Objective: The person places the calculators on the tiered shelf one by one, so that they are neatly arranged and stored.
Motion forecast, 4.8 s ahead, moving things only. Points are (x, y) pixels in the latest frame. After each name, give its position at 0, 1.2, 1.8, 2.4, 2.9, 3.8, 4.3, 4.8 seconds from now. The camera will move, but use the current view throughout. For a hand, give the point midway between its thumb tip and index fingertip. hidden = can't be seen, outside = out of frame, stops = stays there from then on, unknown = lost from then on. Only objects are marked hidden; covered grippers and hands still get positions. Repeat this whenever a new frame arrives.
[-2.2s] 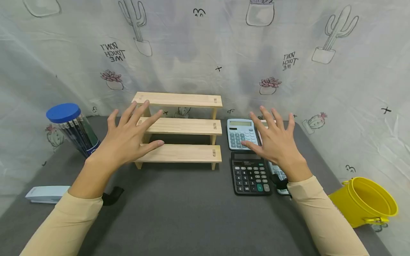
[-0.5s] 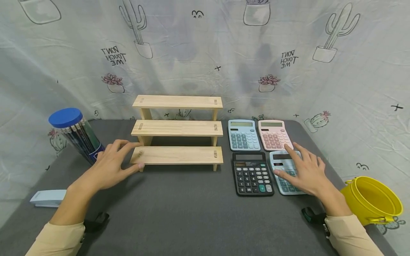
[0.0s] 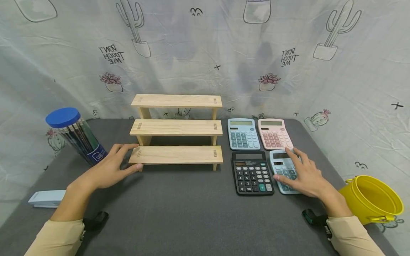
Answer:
light blue calculator: (290, 172) (290, 170) (286, 159) (271, 143) (260, 132) (238, 117) (220, 106) (195, 100)
right hand: (281, 162) (285, 164) (283, 154) (269, 140) (256, 128) (235, 114) (216, 102) (191, 97)

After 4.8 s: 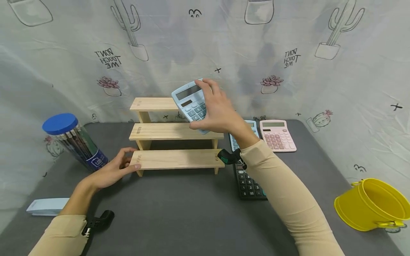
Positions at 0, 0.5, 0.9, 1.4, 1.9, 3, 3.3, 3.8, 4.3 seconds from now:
light blue calculator: (194, 105) (176, 100) (171, 98) (166, 100) (164, 97) (159, 97) stops
right hand: (190, 101) (171, 96) (162, 95) (156, 98) (155, 101) (149, 98) (149, 98) (159, 95) (182, 105)

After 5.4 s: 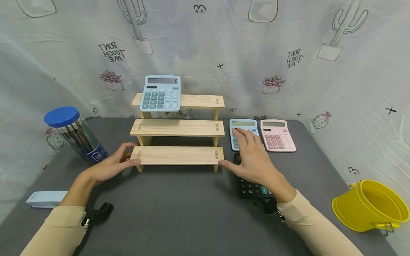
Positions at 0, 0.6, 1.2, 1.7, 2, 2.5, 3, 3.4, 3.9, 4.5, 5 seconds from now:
black calculator: (254, 175) (254, 175) (256, 174) (256, 172) (257, 172) (260, 166) (253, 152) (242, 138) (226, 121) (209, 104) (201, 96)
right hand: (225, 146) (235, 162) (239, 173) (246, 172) (251, 172) (255, 167) (251, 155) (238, 141) (222, 124) (203, 105) (192, 96)

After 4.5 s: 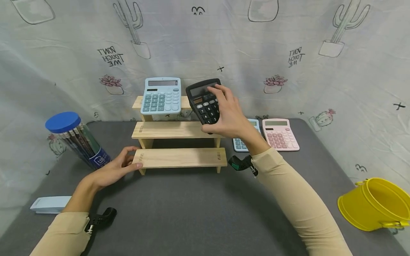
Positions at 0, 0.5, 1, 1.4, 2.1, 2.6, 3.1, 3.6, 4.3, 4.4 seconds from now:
black calculator: (209, 105) (201, 98) stops
right hand: (203, 106) (192, 98) (190, 97) (194, 93) (193, 94) (193, 96) (193, 96) (200, 96) (221, 103) (224, 104)

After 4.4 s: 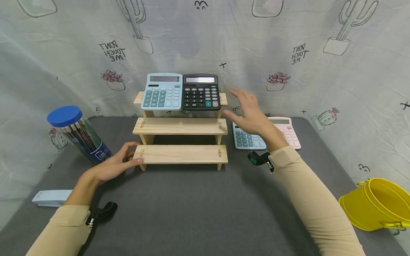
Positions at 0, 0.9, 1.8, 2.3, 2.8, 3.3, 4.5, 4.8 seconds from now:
pink calculator: (282, 133) (282, 133) (282, 133) (282, 133) (281, 133) (282, 135) (272, 133) (263, 131)
right hand: (225, 101) (252, 110) (267, 124) (271, 129) (273, 132) (279, 133) (273, 132) (262, 132)

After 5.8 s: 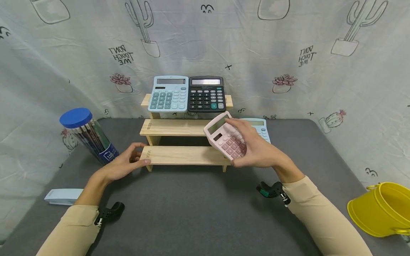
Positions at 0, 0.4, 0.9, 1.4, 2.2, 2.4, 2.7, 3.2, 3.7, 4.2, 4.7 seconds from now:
pink calculator: (227, 138) (215, 139) (207, 137) (193, 135) (173, 130) (173, 128) (174, 125) (172, 127) (166, 125) stops
right hand: (227, 141) (214, 143) (206, 138) (191, 137) (171, 134) (169, 131) (167, 129) (168, 131) (163, 128) stops

